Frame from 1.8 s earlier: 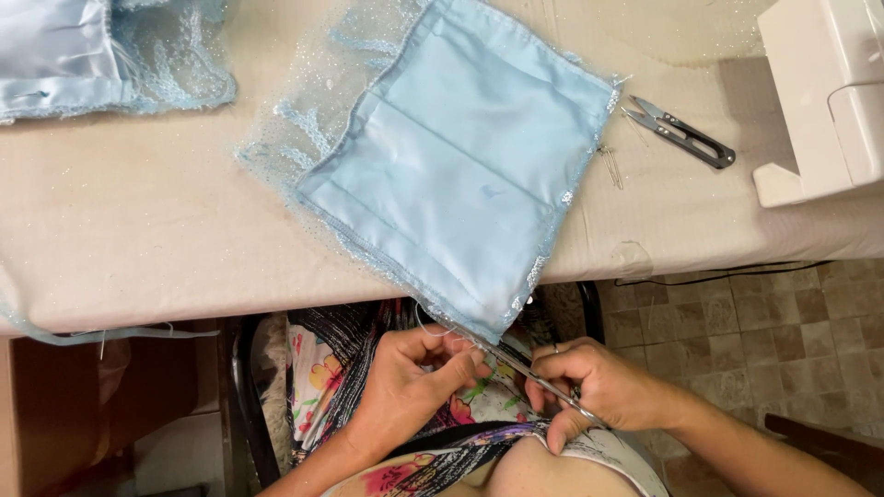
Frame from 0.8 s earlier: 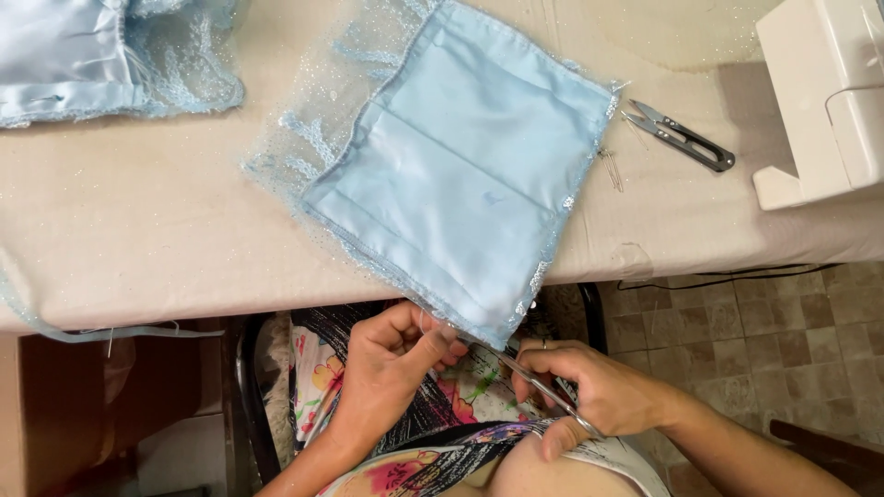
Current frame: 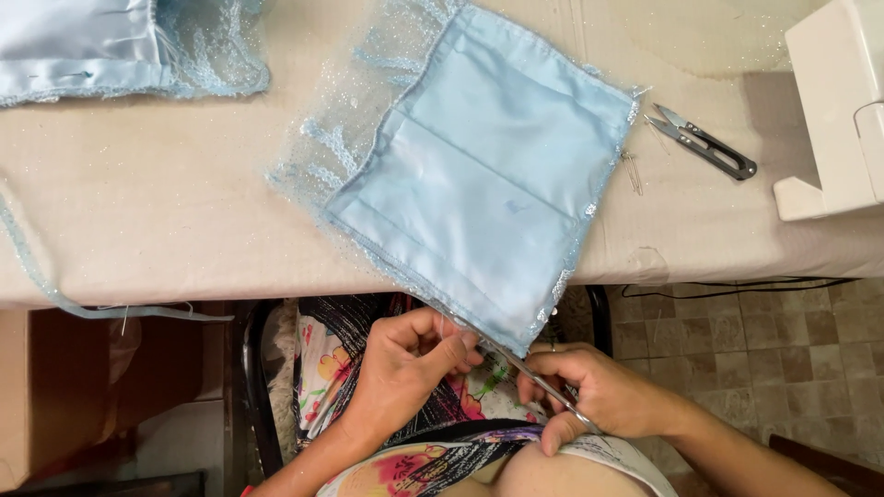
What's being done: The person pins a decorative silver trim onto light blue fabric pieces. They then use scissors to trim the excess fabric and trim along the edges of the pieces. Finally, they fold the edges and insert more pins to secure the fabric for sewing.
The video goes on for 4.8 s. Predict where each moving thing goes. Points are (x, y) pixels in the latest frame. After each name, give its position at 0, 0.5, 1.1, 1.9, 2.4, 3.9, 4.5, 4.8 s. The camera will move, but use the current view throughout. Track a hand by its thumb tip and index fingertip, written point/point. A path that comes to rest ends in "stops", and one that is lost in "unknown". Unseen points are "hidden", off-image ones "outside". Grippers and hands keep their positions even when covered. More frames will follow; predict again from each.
large silver scissors: (522, 367) (513, 365) (510, 368) (508, 361) (508, 359) (451, 353) (448, 348) (460, 341)
square blue satin panel with lace: (472, 168) (470, 176) (472, 184) (468, 188) (466, 195) (429, 212) (424, 217) (415, 223)
thin blue lace strip: hidden hidden hidden (452, 339) (455, 344) (418, 363) (414, 366) (379, 348)
left hand: (473, 335)/(464, 355) (476, 346)/(469, 363) (475, 356)/(469, 369) (432, 325)/(429, 335) (429, 328)/(428, 345) (406, 353)/(408, 362) (401, 355)/(396, 374) (372, 336)/(368, 351)
right hand: (542, 447)/(529, 404) (528, 443)/(534, 406) (534, 442)/(513, 401) (525, 440)/(532, 404) (513, 427)/(503, 383) (457, 424)/(434, 358) (452, 415)/(453, 373) (471, 413)/(473, 372)

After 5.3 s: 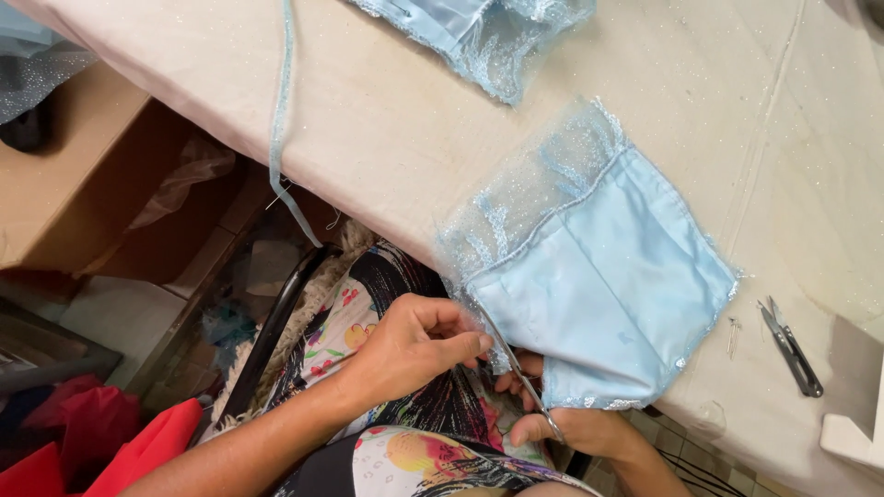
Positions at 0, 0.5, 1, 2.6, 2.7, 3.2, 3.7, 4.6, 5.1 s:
large silver scissors: (518, 373) (519, 375) (510, 372) (636, 456) (634, 436) (526, 354) (505, 337) (502, 339) (490, 326)
square blue satin panel with lace: (591, 271) (592, 274) (587, 274) (589, 266) (588, 271) (587, 256) stops
thin blue lace strip: (495, 353) (493, 357) (487, 360) (463, 310) (461, 313) (460, 317) stops
left hand: (490, 340)/(482, 355) (490, 346)/(476, 362) (485, 350)/(474, 366) (461, 291)/(458, 299) (460, 291)/(457, 303) (453, 294)/(455, 306) (450, 295)/(451, 309) (448, 299)/(450, 311) (450, 304)/(451, 315)
right hand: (517, 437)/(498, 382) (506, 441)/(509, 403) (504, 429)/(486, 374) outside outside (557, 447)/(556, 429) (516, 428)/(530, 403) (509, 433)/(540, 408) (492, 420)/(518, 392)

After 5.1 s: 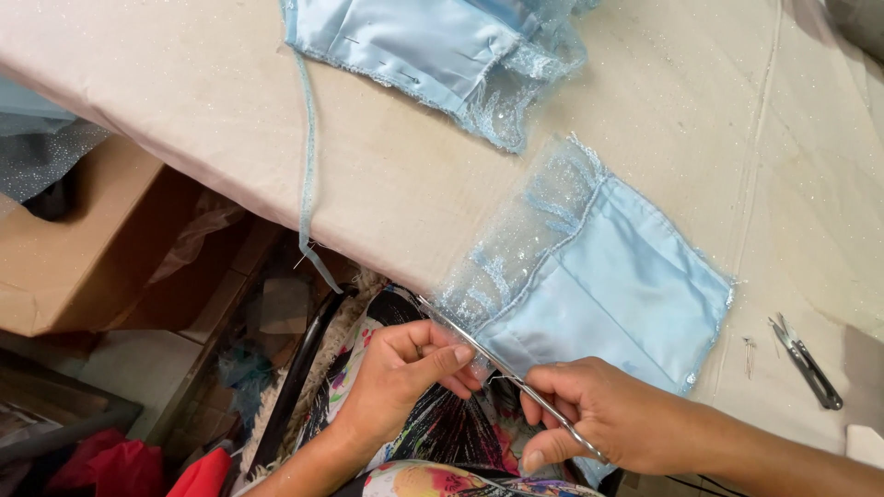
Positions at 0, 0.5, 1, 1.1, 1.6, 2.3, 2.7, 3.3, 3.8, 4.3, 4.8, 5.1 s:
large silver scissors: (511, 377) (510, 374) (596, 432) (599, 390) (723, 298) (756, 125) (762, 122) (761, 130) stops
square blue satin panel with lace: (591, 287) (592, 287) (597, 305) (597, 305) (597, 305) (597, 305) (597, 305) (614, 317) (539, 277) (539, 277) (515, 246) (517, 223)
blue satin bodice with straps: (435, 52) (435, 52) (435, 52) (435, 52) (435, 52) (435, 52) (435, 52) (435, 52) (435, 52) (435, 52) outside outside
thin blue lace strip: (478, 366) (480, 366) (367, 354) (305, 343) (218, 307) hidden hidden hidden hidden hidden hidden hidden
left hand: (469, 351)/(470, 359) (470, 350)/(470, 361) (335, 364)/(335, 372) (278, 347)/(281, 353) (194, 310)/(204, 315) (292, 347)/(278, 359) (467, 428)/(416, 417) (562, 448)/(565, 433) (414, 181)/(441, 136) (296, 102)/(291, 26) (289, 33)/(314, 9) outside
right hand: (518, 462)/(540, 430) (520, 460)/(549, 436) outside/(596, 461) (654, 488)/(620, 458) (721, 379)/(697, 367) (753, 180)/(778, 169) (755, 166)/(784, 168) (664, 232)/(664, 236) (714, 278)/(722, 277) (434, 235)/(400, 204) (418, 152)/(417, 146) (464, 97)/(463, 89)

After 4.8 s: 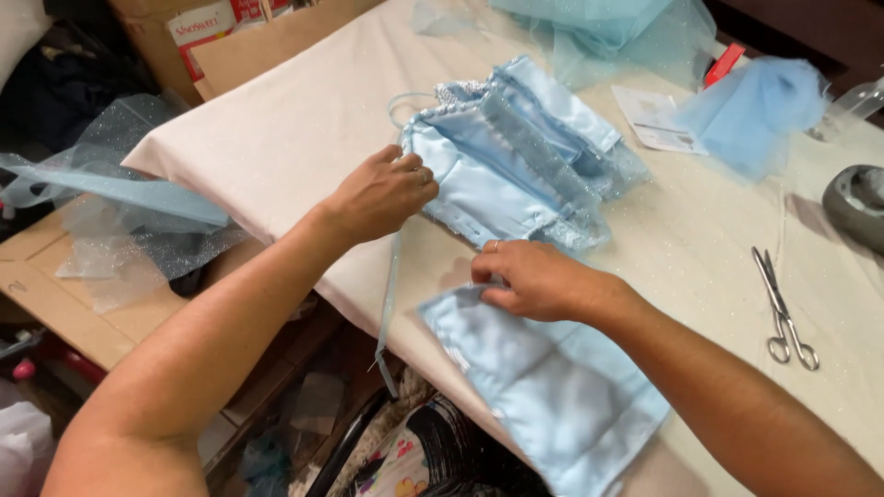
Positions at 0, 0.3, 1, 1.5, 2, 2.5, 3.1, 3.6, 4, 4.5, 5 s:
square blue satin panel with lace: (552, 380) (555, 360) (655, 391) (655, 365) (649, 351) (642, 350) (641, 351) (643, 349) (653, 342) (663, 341) (664, 346)
blue satin bodice with straps: (514, 159) (539, 150) (614, 190) (599, 177) (604, 165) (596, 170) (595, 170) (596, 169) (608, 165) (620, 164) (623, 164)
left hand: (405, 204)/(425, 192) (438, 162)/(448, 146) (640, 193)/(652, 186) (637, 242)/(644, 228) (630, 238)/(646, 216) (629, 235)/(643, 220) (638, 249)/(642, 230) (642, 246)/(639, 230) (646, 240)/(641, 236) (649, 231)/(646, 225) (645, 229)/(641, 227)
right hand: (484, 296)/(483, 291) (521, 260)/(520, 253) (677, 300)/(674, 287) (677, 274)/(680, 269) (665, 240)/(675, 241) (667, 241)/(668, 247) (663, 240)/(666, 242) (663, 241)/(666, 238) (667, 254)/(681, 235) (679, 255)/(691, 261) (676, 253)/(690, 258)

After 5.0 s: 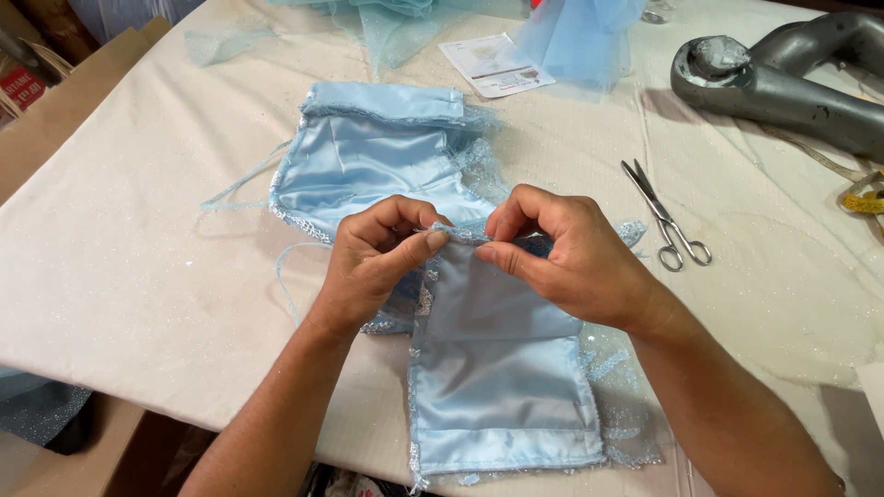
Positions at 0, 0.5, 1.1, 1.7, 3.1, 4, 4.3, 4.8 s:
square blue satin panel with lace: (506, 356) (507, 359) (503, 361) (505, 362) (477, 361) (471, 362) (474, 360) (493, 358)
blue satin bodice with straps: (380, 177) (382, 177) (378, 181) (380, 182) (348, 183) (344, 183) (347, 184) (365, 177)
left hand: (441, 236)/(438, 234) (446, 241)/(440, 239) (454, 251)/(448, 230) (452, 242)/(449, 240) (420, 225)/(428, 220) (447, 254)/(432, 231) (448, 245)/(439, 231) (448, 243)/(448, 226)
right hand: (481, 251)/(498, 249) (471, 250)/(468, 238) (470, 241)/(470, 240) (469, 244)/(469, 241) (466, 232)/(463, 230) stops

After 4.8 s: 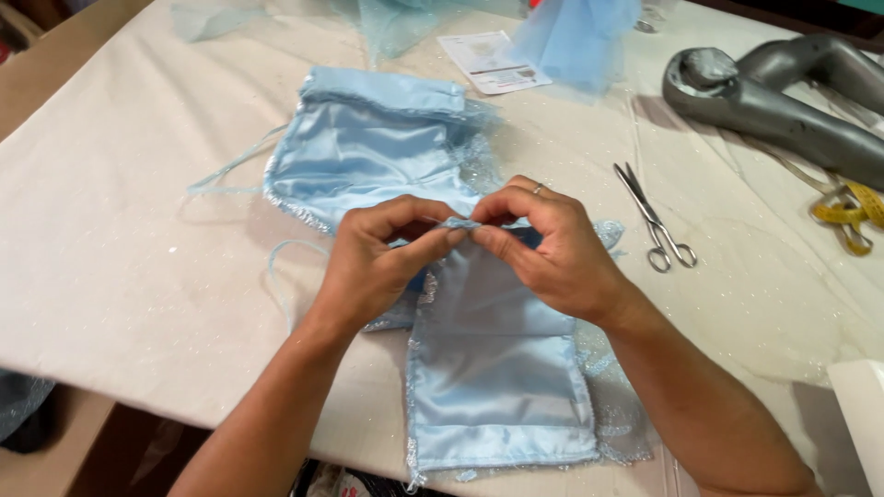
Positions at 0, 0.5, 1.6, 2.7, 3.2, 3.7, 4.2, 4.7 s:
square blue satin panel with lace: (501, 353) (511, 356) (531, 360) (476, 319) (514, 353) (511, 355) (502, 353) (500, 354)
blue satin bodice with straps: (376, 166) (387, 169) (417, 169) (459, 166) (393, 179) (384, 174) (375, 169) (374, 169)
small sewing pin: hidden hidden hidden (741, 438) (725, 411) (471, 182) (447, 199) (444, 203)
left hand: (458, 238)/(458, 220) (461, 245)/(453, 226) (458, 241)/(449, 227) (426, 215)/(407, 203) (449, 223)/(440, 228) (449, 225)/(440, 222) stops
right hand: (476, 229)/(472, 224) (480, 231)/(476, 227) (485, 232)/(484, 225) (763, 456)/(765, 468) (732, 420)/(729, 426) (487, 190)/(486, 174) (467, 197)/(470, 192) (471, 199)/(473, 194)

